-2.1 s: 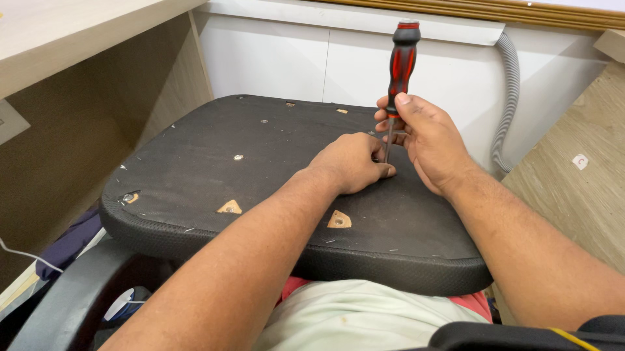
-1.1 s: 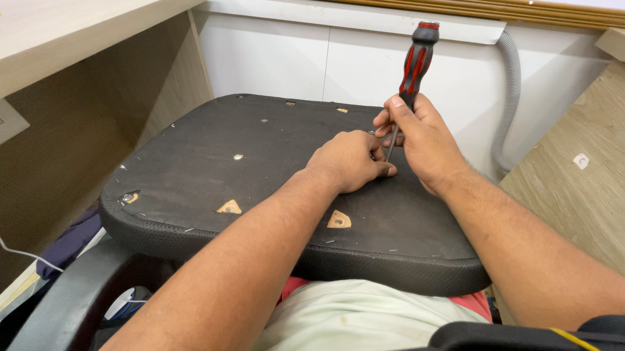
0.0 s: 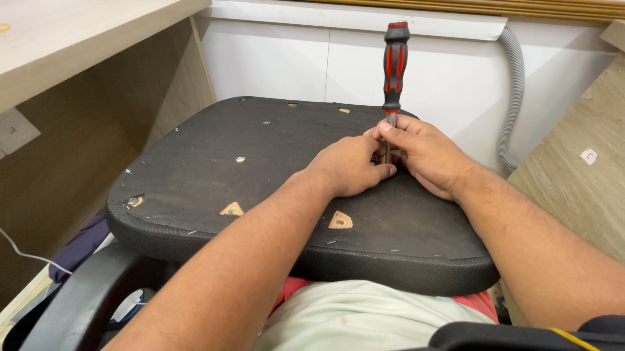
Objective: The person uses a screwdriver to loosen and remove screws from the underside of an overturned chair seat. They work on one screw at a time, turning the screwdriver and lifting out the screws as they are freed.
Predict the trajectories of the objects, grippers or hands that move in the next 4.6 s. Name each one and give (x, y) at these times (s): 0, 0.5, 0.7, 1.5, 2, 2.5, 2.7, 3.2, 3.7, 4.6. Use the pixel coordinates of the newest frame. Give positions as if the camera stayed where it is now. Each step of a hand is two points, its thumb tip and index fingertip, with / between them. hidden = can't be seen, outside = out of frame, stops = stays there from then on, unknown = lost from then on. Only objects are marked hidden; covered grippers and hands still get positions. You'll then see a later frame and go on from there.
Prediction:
red and black screwdriver: (393, 93) (398, 92) (398, 92) (392, 92) (381, 99) (415, 91) (408, 93) (411, 91) (402, 90) (399, 93)
left hand: (392, 171)/(384, 162) (398, 170)/(387, 160) (393, 172)/(379, 157) (399, 166)/(382, 164) (405, 175)/(385, 164) (391, 175)/(382, 175) (391, 172)/(381, 157) (385, 171)/(380, 160) (394, 174)/(378, 160) (391, 171)/(383, 162)
right hand: (384, 123)/(368, 137) (386, 123)/(373, 140) (383, 121)/(380, 142) (379, 126)/(377, 144) (377, 128)/(374, 145) (397, 111)/(386, 131) (393, 116)/(385, 137) (390, 113)/(380, 137) (388, 116)/(378, 140) (386, 119)/(375, 140)

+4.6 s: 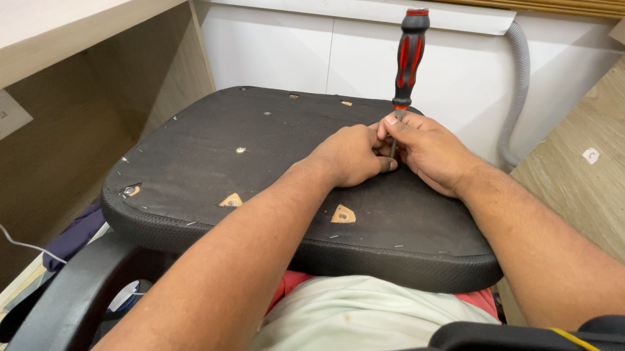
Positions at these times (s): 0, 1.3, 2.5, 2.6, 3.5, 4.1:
red and black screwdriver: (404, 87) (402, 85) (397, 88) (397, 86) (419, 91) (404, 90)
right hand: (390, 114)/(379, 135) (386, 117)/(379, 134) (375, 122)/(374, 141) (377, 124)/(373, 140) (381, 132)/(385, 146) (375, 135)/(381, 149)

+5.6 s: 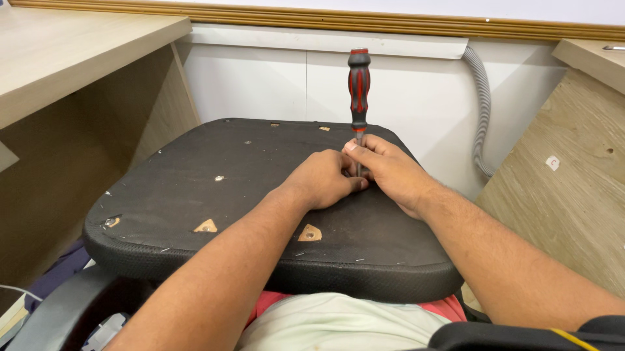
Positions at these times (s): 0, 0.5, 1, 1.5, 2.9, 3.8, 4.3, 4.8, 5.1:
red and black screwdriver: (358, 114) (350, 118) (356, 113) (356, 113) (369, 111) (371, 112) (368, 111) (361, 111) (357, 112)
left hand: (366, 183)/(349, 188) (363, 189)/(346, 189) (361, 181)/(349, 183) (368, 185)/(363, 179) (370, 183)/(360, 178) (359, 167)/(350, 174) (347, 172)/(350, 164) (361, 182)/(357, 177) (359, 186)/(348, 186)

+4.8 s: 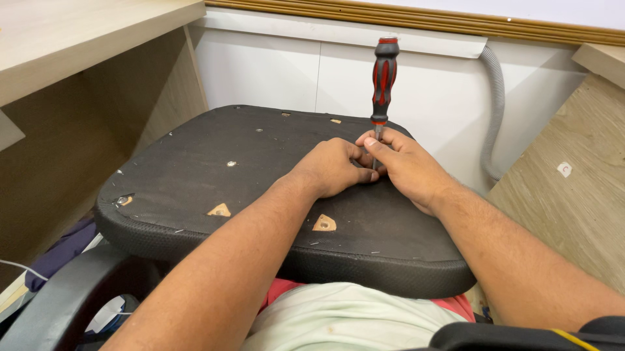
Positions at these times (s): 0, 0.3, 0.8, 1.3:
red and black screwdriver: (380, 106) (376, 107) (395, 106) (386, 111)
right hand: (370, 139)/(358, 148) (372, 133)/(362, 147) (389, 115)/(380, 118) (369, 142)/(370, 146)

